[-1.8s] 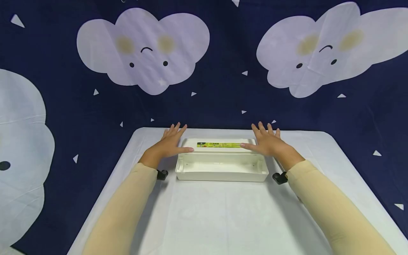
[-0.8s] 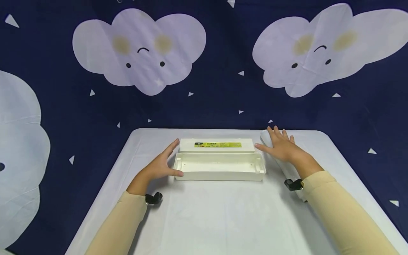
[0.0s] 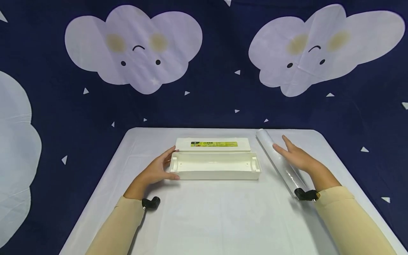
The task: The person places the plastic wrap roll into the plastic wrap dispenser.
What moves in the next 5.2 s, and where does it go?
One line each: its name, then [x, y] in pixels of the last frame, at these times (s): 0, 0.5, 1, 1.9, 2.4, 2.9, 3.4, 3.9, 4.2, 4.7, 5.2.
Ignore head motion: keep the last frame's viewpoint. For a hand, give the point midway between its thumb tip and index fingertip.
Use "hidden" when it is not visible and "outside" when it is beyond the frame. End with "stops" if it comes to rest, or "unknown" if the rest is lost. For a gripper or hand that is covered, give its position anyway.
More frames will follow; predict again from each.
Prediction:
plastic wrap roll: [279, 161] [279, 161] [279, 161] [279, 161] [279, 161] [280, 161] [280, 161] [280, 160] [280, 158] [279, 152] [274, 144]
right hand: [280, 140] [287, 147] [287, 152] [282, 161] [282, 163] [283, 163] [283, 163] [284, 162] [283, 161] [282, 154] [277, 145]

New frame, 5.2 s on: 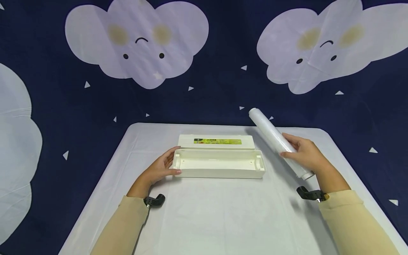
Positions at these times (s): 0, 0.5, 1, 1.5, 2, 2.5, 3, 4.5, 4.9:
plastic wrap roll: [280, 143] [275, 140] [270, 139] [261, 139] [254, 138] [246, 141] [243, 144] [234, 152] [231, 155]
right hand: [283, 144] [277, 140] [271, 139] [263, 140] [256, 140] [251, 142] [247, 145] [239, 154] [238, 157]

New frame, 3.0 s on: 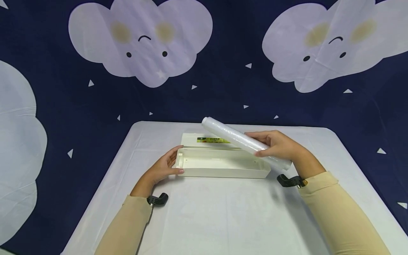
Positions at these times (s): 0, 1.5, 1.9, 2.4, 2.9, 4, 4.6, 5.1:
plastic wrap roll: [247, 144] [237, 152] [235, 155] [231, 157] [228, 158] [225, 161] stops
right hand: [251, 145] [243, 154] [241, 157] [237, 158] [235, 159] [230, 161] stops

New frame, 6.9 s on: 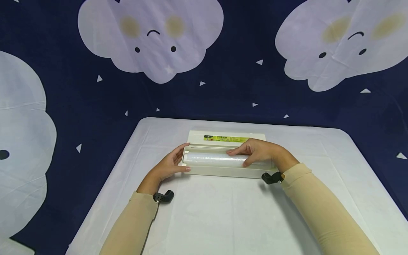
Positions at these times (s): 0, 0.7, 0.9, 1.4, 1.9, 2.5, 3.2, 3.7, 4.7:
right hand: [237, 162] [237, 160] [239, 159] [245, 154] [251, 150] [259, 151] [266, 157] [270, 160] [273, 161]

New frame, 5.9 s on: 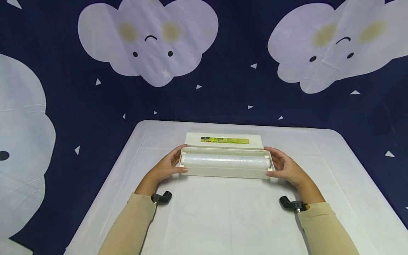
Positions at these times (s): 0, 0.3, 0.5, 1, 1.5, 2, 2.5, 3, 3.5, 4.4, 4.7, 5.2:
left hand: [188, 158] [188, 158] [188, 158] [187, 158] [184, 150] [183, 132] [192, 135] [194, 137] [197, 138] [194, 137] [192, 137] [190, 136]

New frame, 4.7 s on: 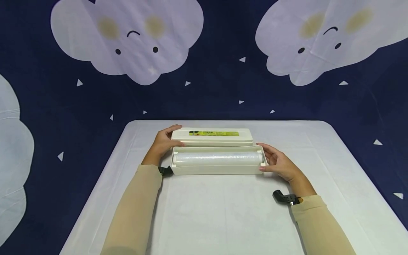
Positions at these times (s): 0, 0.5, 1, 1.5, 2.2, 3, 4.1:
white dispenser lid with yellow-green label: [212, 134] [211, 131] [212, 129] [212, 132] [214, 136] [214, 142] [217, 145]
left hand: [183, 135] [181, 135] [180, 133] [179, 136] [179, 138] [178, 144] [180, 147]

